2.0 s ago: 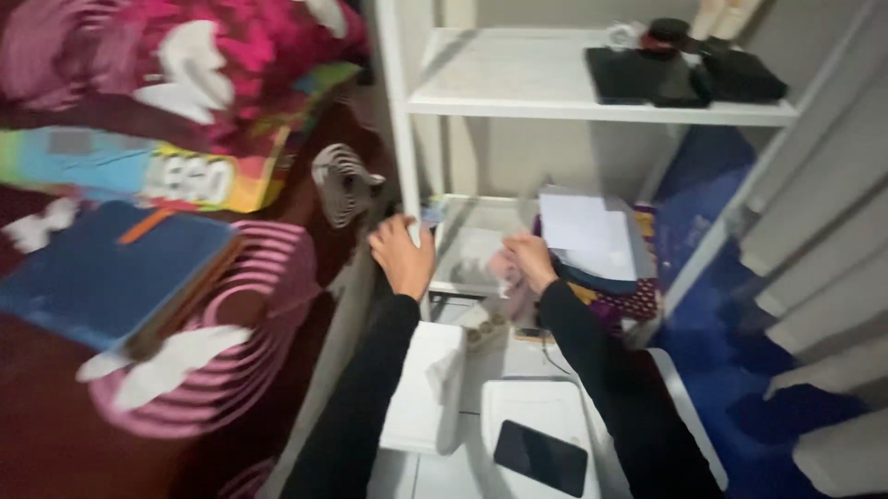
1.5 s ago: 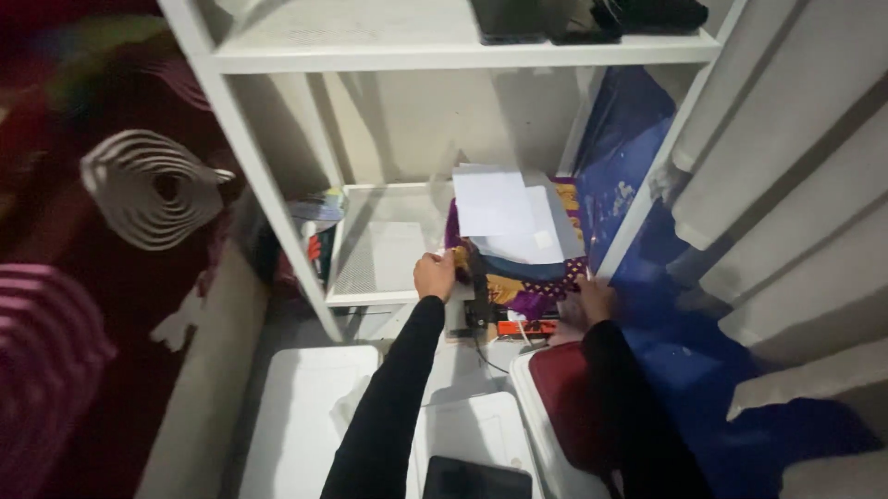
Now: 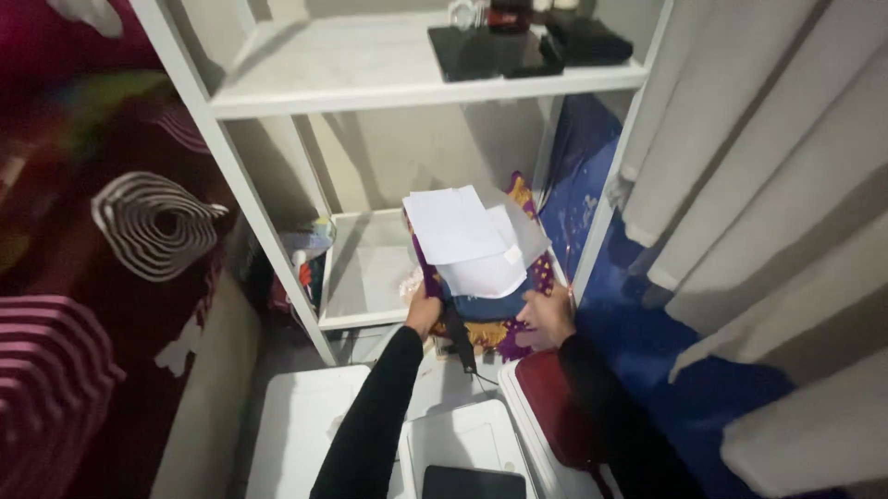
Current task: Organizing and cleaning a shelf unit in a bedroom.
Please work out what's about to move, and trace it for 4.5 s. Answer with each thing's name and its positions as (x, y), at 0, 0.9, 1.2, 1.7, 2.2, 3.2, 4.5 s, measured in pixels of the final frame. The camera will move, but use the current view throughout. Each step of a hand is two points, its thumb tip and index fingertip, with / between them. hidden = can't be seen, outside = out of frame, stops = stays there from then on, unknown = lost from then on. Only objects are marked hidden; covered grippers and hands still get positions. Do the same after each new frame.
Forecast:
stack of white papers and folders on a folded purple patterned mat: (479, 263) (377, 142) hidden hidden hidden hidden outside
left hand: (438, 283)/(441, 276) (231, 427)/(242, 301) unknown
right hand: (527, 293)/(526, 294) (623, 396)/(630, 414) unknown

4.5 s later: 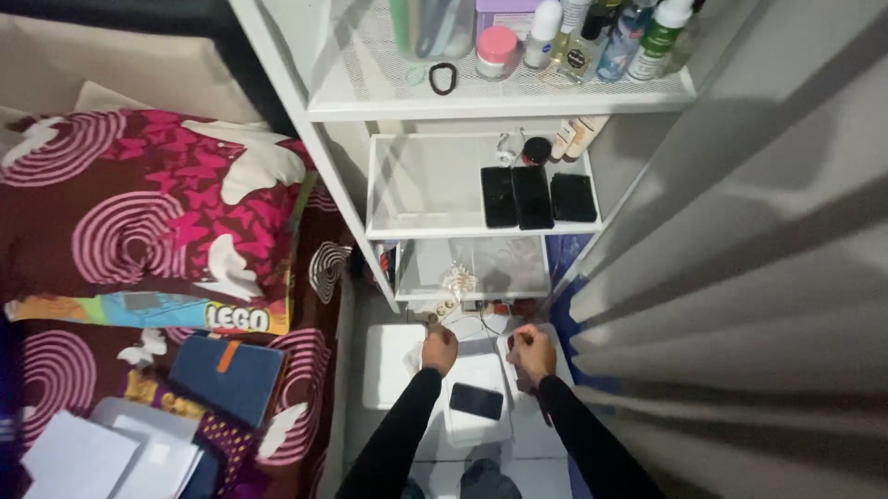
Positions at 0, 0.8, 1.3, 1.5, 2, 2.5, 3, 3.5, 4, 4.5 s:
small pink cleaning cloth: hidden hidden (503, 244) (503, 240) (496, 254) (486, 276) (468, 316) (407, 348) hidden hidden
clear bag of cotton swabs: (458, 281) (458, 281) (468, 268) (466, 267) (465, 267) (439, 284) (369, 325) (298, 379) (181, 473) outside
large clear plastic bag: hidden (512, 241) (512, 241) (480, 218) (491, 229) (470, 251) (413, 280) (334, 367) (85, 446) (44, 415)
left hand: (454, 331)/(453, 333) (463, 269)/(458, 268) (463, 262)/(457, 264) (455, 259)/(453, 262) (453, 264)/(453, 265) (426, 269)/(427, 274) (361, 298)/(361, 299) (297, 349)/(296, 349) (167, 430)/(166, 427) outside
right hand: (515, 333)/(516, 333) (494, 252)/(502, 245) (463, 232)/(479, 217) (473, 225)/(474, 225) (497, 231)/(497, 230) (479, 251)/(480, 254) (430, 273)/(418, 251) (377, 313)/(342, 274) (201, 375)/(129, 357) (128, 407)/(54, 404)

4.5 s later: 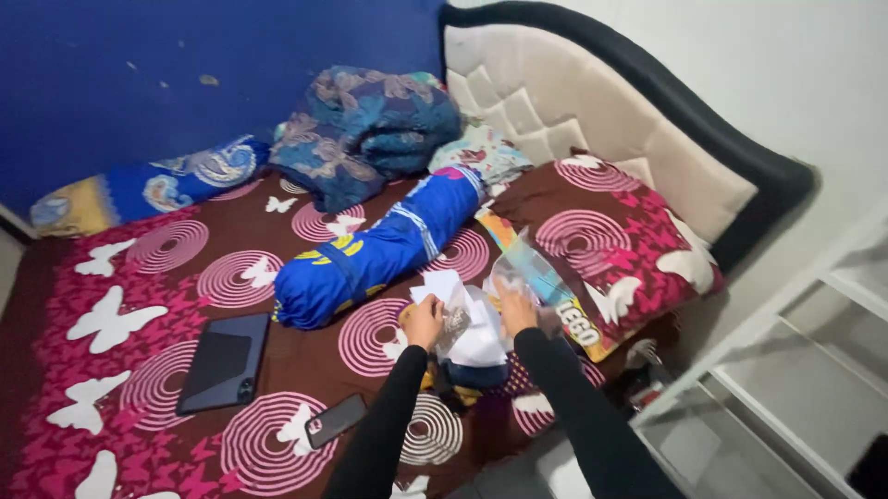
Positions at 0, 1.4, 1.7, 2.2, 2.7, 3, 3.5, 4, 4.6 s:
small pink cleaning cloth: hidden (716, 390) (774, 430) (804, 464) (831, 494) outside outside outside outside
clear bag of cotton swabs: (455, 320) (701, 354) (758, 400) (791, 436) (805, 443) (817, 453) (822, 465) (882, 484) outside
large clear plastic bag: (513, 280) (481, 307) stops
left hand: (442, 301)/(438, 306) (712, 338)/(712, 333) (779, 383)/(777, 378) (798, 405)/(797, 403) (798, 406)/(799, 403) (793, 409)/(793, 410) (818, 409)/(794, 405) outside/(881, 465) (828, 413)/(837, 444)
right hand: (505, 307)/(495, 275) (722, 341)/(720, 341) (789, 388)/(790, 386) (826, 422)/(830, 423) (861, 442)/(862, 444) outside outside outside outside

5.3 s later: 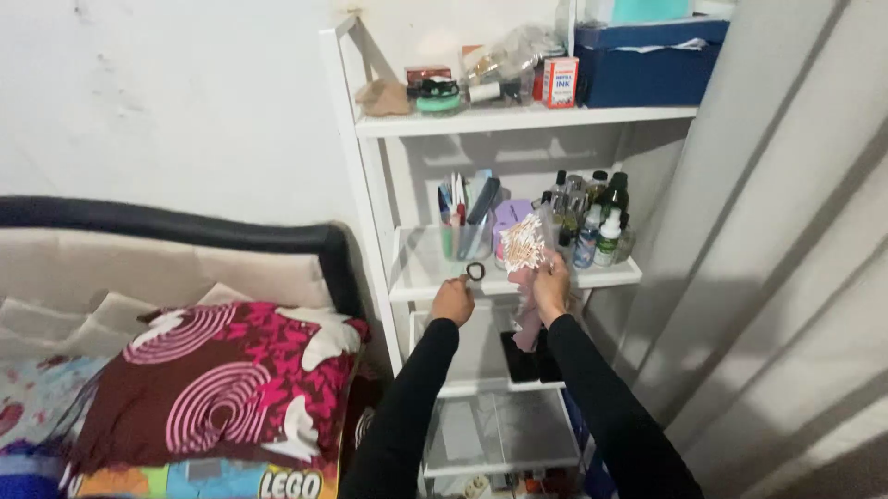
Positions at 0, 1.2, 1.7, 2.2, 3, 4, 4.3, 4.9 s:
small pink cleaning cloth: (526, 316) (539, 243) (549, 261) (532, 330) (559, 399) (571, 441) (585, 450) outside
clear bag of cotton swabs: (524, 243) (502, 201) (504, 208) (511, 214) stops
left hand: (468, 289)/(466, 277) (462, 269)/(462, 272) (460, 274)/(460, 276) (457, 273)/(456, 278) (555, 350)/(559, 364) (565, 432)/(555, 422) (527, 451)/(521, 461) (493, 483)/(491, 492)
right hand: (544, 261)/(542, 248) (509, 206)/(536, 192) (499, 218)/(514, 227) (538, 276)/(528, 289) (574, 369)/(571, 352) (574, 416)/(577, 420) (570, 403)/(576, 411) (515, 459)/(512, 448)

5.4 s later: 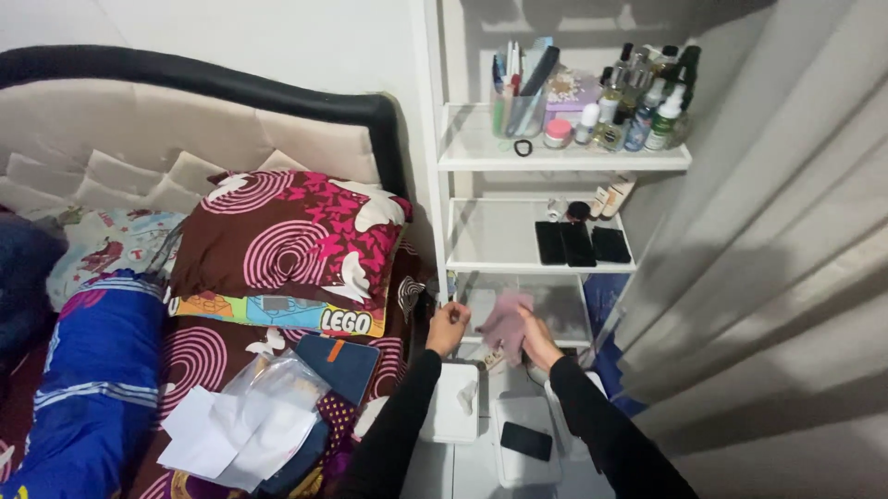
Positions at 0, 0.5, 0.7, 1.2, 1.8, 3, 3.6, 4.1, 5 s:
small pink cleaning cloth: (505, 324) (462, 208) (448, 196) (437, 214) (443, 251) (441, 294) (452, 326) (562, 324) (466, 288)
left hand: (471, 311)/(465, 310) (429, 270)/(433, 282) (416, 246)/(420, 255) (402, 242)/(415, 241) (417, 260)/(426, 249) (437, 293)/(435, 289) (450, 328)/(440, 323) (488, 330)/(486, 323) (478, 326)/(468, 313)
right hand: (520, 306)/(508, 306) (464, 210)/(453, 209) (444, 194)/(447, 191) (428, 214)/(447, 196) (413, 260)/(436, 236) (432, 299)/(437, 286) (456, 335)/(455, 323) (570, 324)/(572, 320) (462, 294)/(459, 286)

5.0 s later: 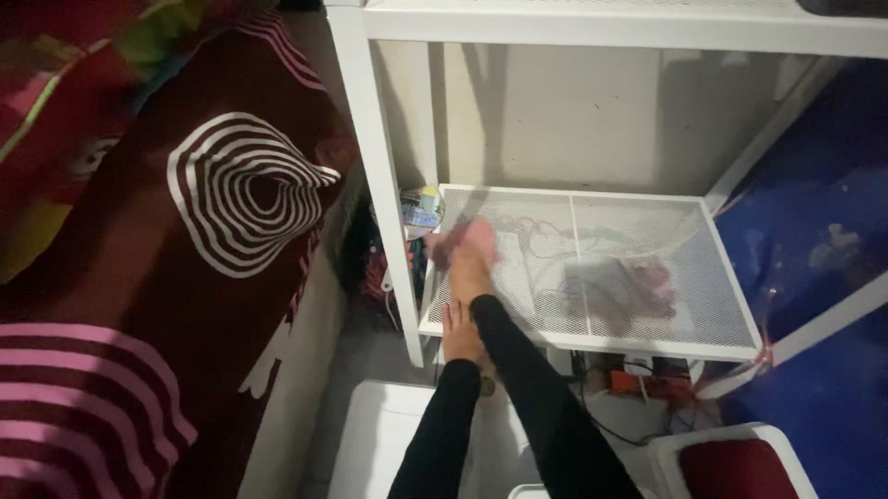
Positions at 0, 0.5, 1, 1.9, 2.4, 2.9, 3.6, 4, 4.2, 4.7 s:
small pink cleaning cloth: (465, 243) (509, 246) (476, 290) (627, 282) (610, 291) (658, 292) stops
white tissue: hidden hidden hidden hidden hidden (531, 419) (547, 307) (524, 274) (493, 271) (441, 227)
left hand: (483, 322)/(466, 296) (504, 313)/(467, 279) (474, 285)/(456, 266) (607, 305)/(581, 256) (553, 327)/(552, 290) (487, 359)/(489, 348) (480, 322)/(480, 316) (487, 301)/(481, 278) (473, 282)/(464, 255) (461, 268)/(447, 244)
right hand: (456, 259)/(449, 245) (516, 272)/(503, 255) (458, 321)/(457, 291) (639, 308)/(637, 281) (634, 296)/(626, 277) (538, 405)/(541, 402) (561, 312)/(568, 297) (536, 300)/(535, 282) (516, 287)/(499, 268) (439, 212)/(452, 211)

